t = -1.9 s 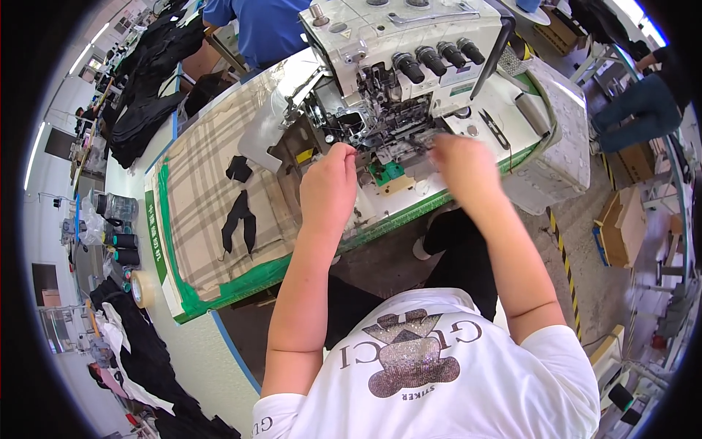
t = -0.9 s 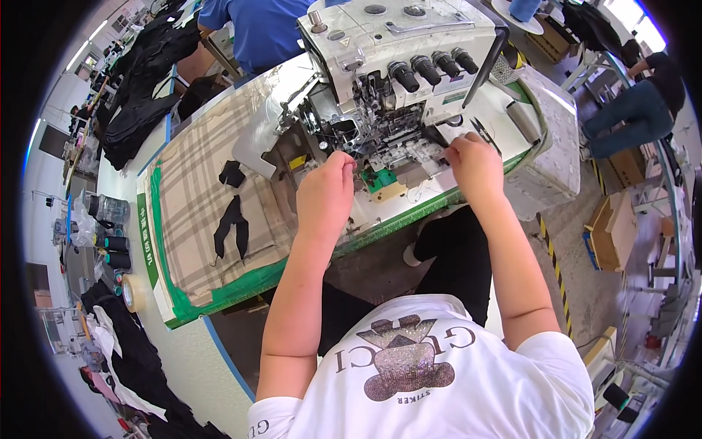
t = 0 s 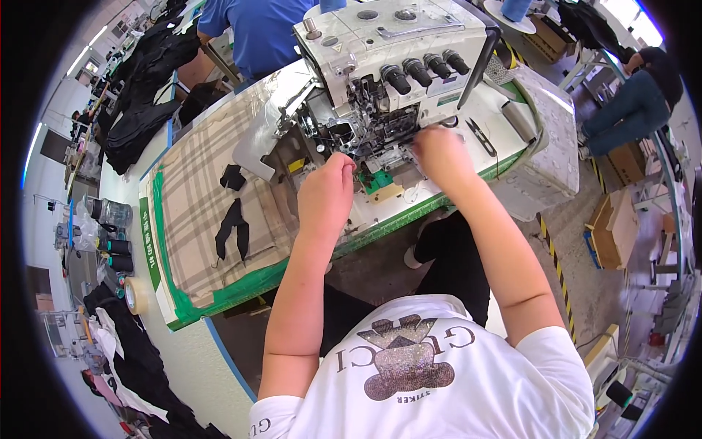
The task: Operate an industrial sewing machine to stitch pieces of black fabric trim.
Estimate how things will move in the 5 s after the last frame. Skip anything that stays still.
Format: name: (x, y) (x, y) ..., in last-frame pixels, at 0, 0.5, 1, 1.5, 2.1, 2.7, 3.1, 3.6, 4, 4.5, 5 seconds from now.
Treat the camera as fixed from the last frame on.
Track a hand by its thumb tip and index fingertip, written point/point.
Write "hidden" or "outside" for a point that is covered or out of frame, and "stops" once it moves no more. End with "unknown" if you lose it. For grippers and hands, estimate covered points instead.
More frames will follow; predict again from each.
black tweezers: (408, 143) (426, 126) (424, 120) (422, 138) (418, 131) (439, 129) (391, 162) (427, 128) (414, 135) (378, 167) (373, 155)
left hand: (349, 169)/(349, 168) (343, 169)/(344, 170) (346, 169)/(346, 169) (344, 168)/(344, 168) (343, 169)/(343, 169) (342, 169)/(342, 169) (341, 168)/(341, 168) (341, 170)/(341, 168) (340, 170)/(340, 169) (330, 169)/(333, 165) (318, 167)/(321, 166)
right hand: (421, 151)/(424, 150) (440, 134)/(444, 136) (440, 129)/(442, 130) (432, 152)/(438, 155) (424, 146)/(431, 148) (448, 140)/(452, 143) (402, 169)/(408, 169) (435, 142)/(438, 145) (424, 153)/(424, 148) (394, 173)/(398, 171) (398, 172)/(396, 172)

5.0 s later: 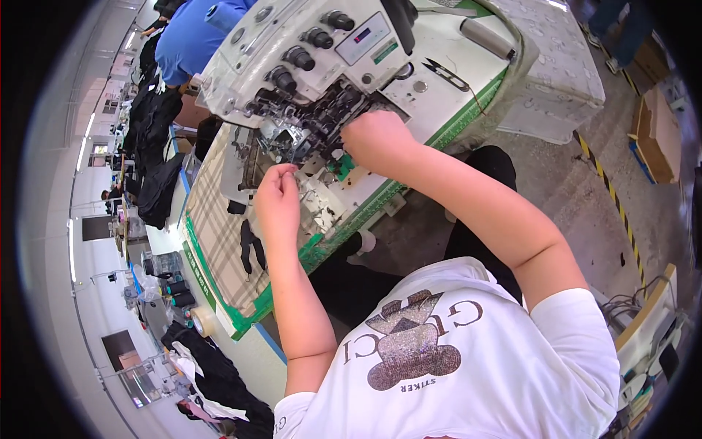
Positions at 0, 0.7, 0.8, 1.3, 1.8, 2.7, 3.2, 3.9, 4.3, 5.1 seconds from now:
black tweezers: (336, 140) (317, 124) (314, 124) (316, 125) (326, 126) hidden hidden hidden hidden hidden
left hand: (287, 174)/(292, 170) (280, 171)/(286, 168) (282, 171)/(288, 168) (284, 171)/(290, 169) (282, 171)/(289, 169) (279, 172)/(285, 169) (277, 171)/(283, 169) (274, 167)/(282, 166) (269, 172)/(276, 170) (262, 177)/(268, 177)
right hand: (367, 147)/(366, 147) (342, 144)/(340, 138) (341, 143)/(339, 138) (347, 150)/(343, 142) (356, 145)/(356, 142) (366, 125)/(363, 121) (365, 145)/(361, 139) (347, 136)/(342, 132) (357, 132)/(351, 130) (347, 144)/(338, 140)

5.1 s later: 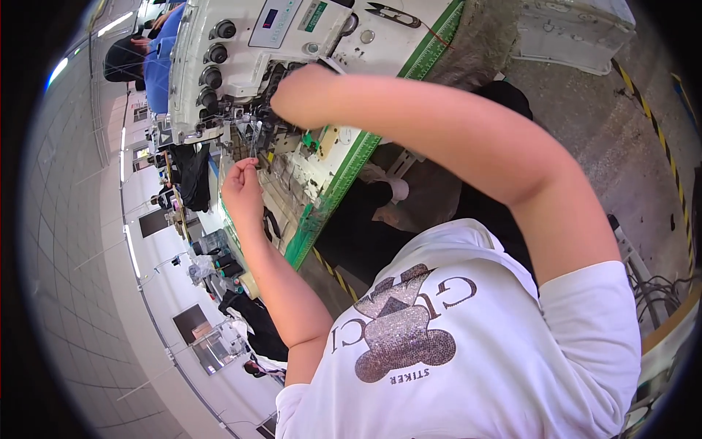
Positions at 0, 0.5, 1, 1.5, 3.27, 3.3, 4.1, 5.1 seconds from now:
left hand: (249, 164)/(255, 162) (250, 161)/(256, 158) (253, 156)/(260, 152) stops
right hand: (309, 117)/(303, 114) (304, 116)/(301, 114) (312, 96)/(309, 91) (316, 114)/(317, 109) (322, 103)/(319, 100) (321, 99)/(317, 95) (325, 98)/(316, 98) (304, 108)/(302, 107)

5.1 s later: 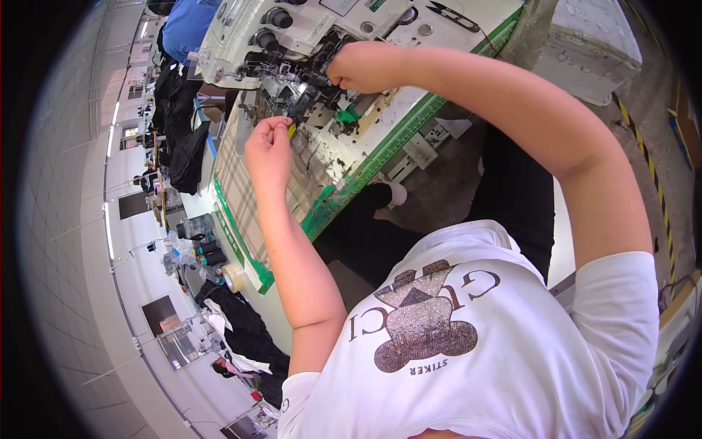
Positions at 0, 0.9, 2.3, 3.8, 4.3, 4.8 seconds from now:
black tweezers: hidden hidden (348, 96) (377, 132) (408, 97) (392, 44)
left hand: (283, 123)/(290, 122) (281, 124)/(289, 122) (294, 114)/(303, 107) (293, 113)/(303, 107) (299, 117)/(306, 113) (300, 118)/(308, 112)
right hand: (345, 86)/(341, 85) (361, 95)/(356, 92) (363, 101)/(367, 98) (394, 142)/(388, 137) (433, 99)/(436, 94) (408, 46)/(411, 42)

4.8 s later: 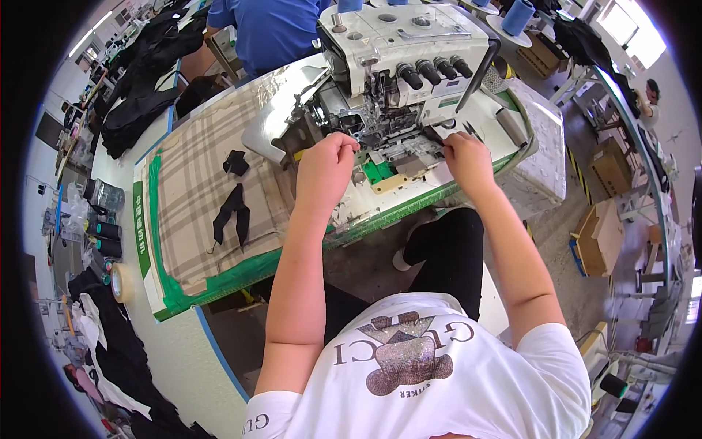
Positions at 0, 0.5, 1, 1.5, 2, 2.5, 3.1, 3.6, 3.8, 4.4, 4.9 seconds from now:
black tweezers: (435, 137) (414, 156) (440, 128) (438, 137) (432, 145) (428, 166) (447, 176) (444, 172) (434, 171) (413, 164) (406, 150)
right hand: (447, 145)/(448, 144) (432, 160)/(431, 158) (455, 137)/(456, 134) (455, 149)/(455, 147) (445, 154)/(446, 153) (444, 180)/(445, 179) (461, 183)/(463, 182) (463, 178)/(466, 177) (450, 183)/(454, 186) (420, 183)/(422, 181) (414, 160)/(415, 157)

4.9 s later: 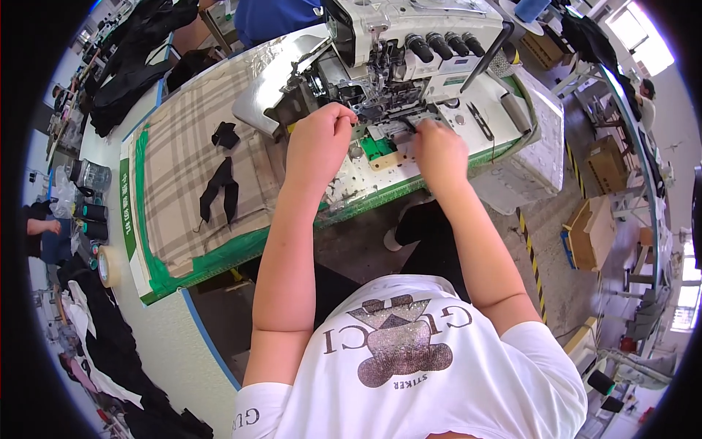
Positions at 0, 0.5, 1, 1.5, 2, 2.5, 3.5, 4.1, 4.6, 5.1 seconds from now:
black tweezers: (410, 126) (374, 140) (373, 146) (358, 128) (365, 165) (375, 145) (401, 128) (422, 118) (388, 123) (366, 142)
left hand: (344, 119)/(349, 121) (331, 118)/(335, 117) (335, 122)/(337, 123) (329, 102)/(332, 104) (333, 92)/(342, 93) (327, 87)/(338, 86) (322, 93)/(331, 93) (325, 95)/(333, 96) (328, 90)/(339, 91) (338, 107)/(349, 106)
right hand: (418, 137)/(419, 135) (391, 146)/(390, 144) (385, 155)/(388, 152) (366, 148)/(364, 138) (382, 175)/(375, 164) (393, 158)/(386, 150) (418, 143)/(417, 134) (437, 126)/(435, 124) (406, 133)/(404, 125) (391, 152)/(387, 147)

